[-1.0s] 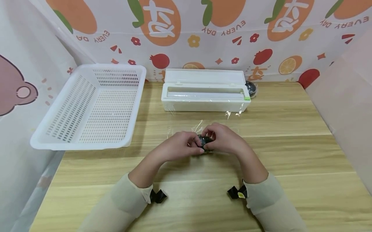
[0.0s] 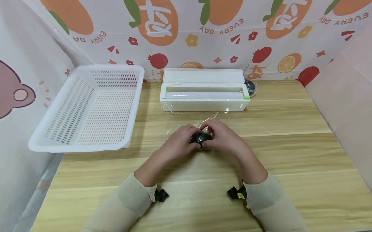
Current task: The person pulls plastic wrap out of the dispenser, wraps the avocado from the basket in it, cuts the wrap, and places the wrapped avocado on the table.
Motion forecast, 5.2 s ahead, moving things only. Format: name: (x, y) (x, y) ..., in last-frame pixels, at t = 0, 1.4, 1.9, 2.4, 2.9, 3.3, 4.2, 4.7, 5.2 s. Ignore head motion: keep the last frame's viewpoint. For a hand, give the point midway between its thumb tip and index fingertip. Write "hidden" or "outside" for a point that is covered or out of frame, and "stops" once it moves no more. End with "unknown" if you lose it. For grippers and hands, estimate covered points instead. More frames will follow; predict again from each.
dark green avocado: (201, 139) (203, 138) (202, 136) (202, 135) (202, 135) (202, 132) (203, 128) stops
left hand: (190, 140) (194, 139) (194, 137) (193, 136) (193, 134) (192, 130) (192, 126) stops
right hand: (192, 138) (195, 132) (196, 131) (200, 128) (194, 134) (194, 132) (196, 125) (196, 126) (197, 120)

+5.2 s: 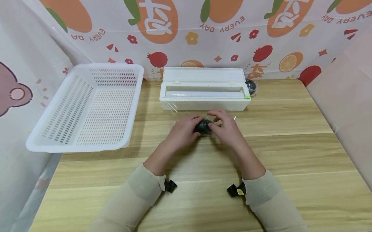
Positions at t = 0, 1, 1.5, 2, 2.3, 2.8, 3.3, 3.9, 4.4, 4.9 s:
dark green avocado: (203, 126) (202, 124) (202, 124) (203, 121) (203, 120) (203, 118) stops
left hand: (192, 126) (187, 113) (191, 123) (191, 121) (191, 118) (191, 117) (191, 115) (190, 114) (179, 115) (177, 116)
right hand: (197, 119) (195, 122) (194, 123) (195, 120) (195, 120) (196, 118) (196, 115) (199, 111) (196, 113) (196, 114)

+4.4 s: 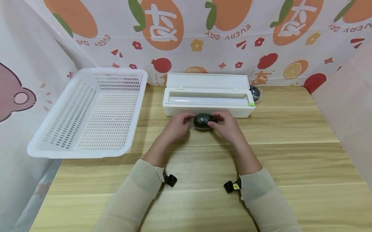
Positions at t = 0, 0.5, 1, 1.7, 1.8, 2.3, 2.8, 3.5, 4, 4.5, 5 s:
clear plastic wrap sheet: (204, 120) (205, 122) (207, 121) (208, 119) (209, 119) (214, 122) (211, 122) (225, 125) stops
left hand: (183, 120) (180, 121) (187, 119) (189, 116) (193, 117) (196, 120) (198, 120) (220, 109) (244, 106) (243, 106) (240, 106)
right hand: (200, 119) (200, 120) (200, 118) (203, 116) (203, 116) (228, 105) (235, 101) stops

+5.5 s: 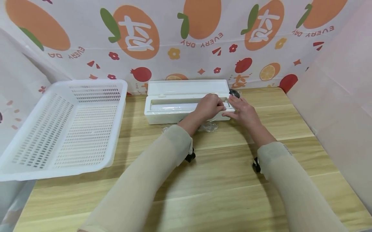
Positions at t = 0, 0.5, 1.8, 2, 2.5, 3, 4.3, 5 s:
clear plastic wrap sheet: (206, 127) (206, 127) (206, 127) (206, 127) (206, 127) (206, 127) (206, 127) (184, 133)
left hand: (215, 109) (203, 110) (186, 111) (183, 111) (166, 111) (162, 111) (141, 109) (176, 127)
right hand: (217, 107) (216, 107) (216, 108) (216, 107) (217, 107) (216, 107) (216, 107) (217, 121)

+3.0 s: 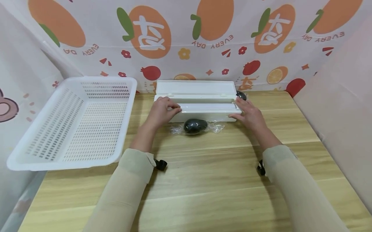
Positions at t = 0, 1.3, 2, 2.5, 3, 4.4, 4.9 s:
left hand: (170, 110) (150, 107) (183, 126) (185, 128) (185, 128) (183, 134) (183, 132)
right hand: (224, 108) (223, 108) (224, 121) (208, 123) (195, 118) (188, 122) (191, 125)

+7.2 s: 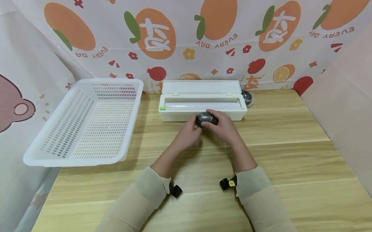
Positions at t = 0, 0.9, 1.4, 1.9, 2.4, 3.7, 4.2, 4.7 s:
dark green avocado: (206, 120) (200, 125) (194, 124) (201, 124) (205, 129) (202, 122) stops
clear plastic wrap sheet: (206, 121) (200, 126) (194, 124) (201, 124) (205, 129) (202, 122) stops
left hand: (189, 120) (183, 111) (178, 109) (186, 111) (194, 113) (185, 112) stops
right hand: (194, 116) (186, 120) (178, 120) (187, 114) (192, 119) (193, 110) (196, 109) (192, 112)

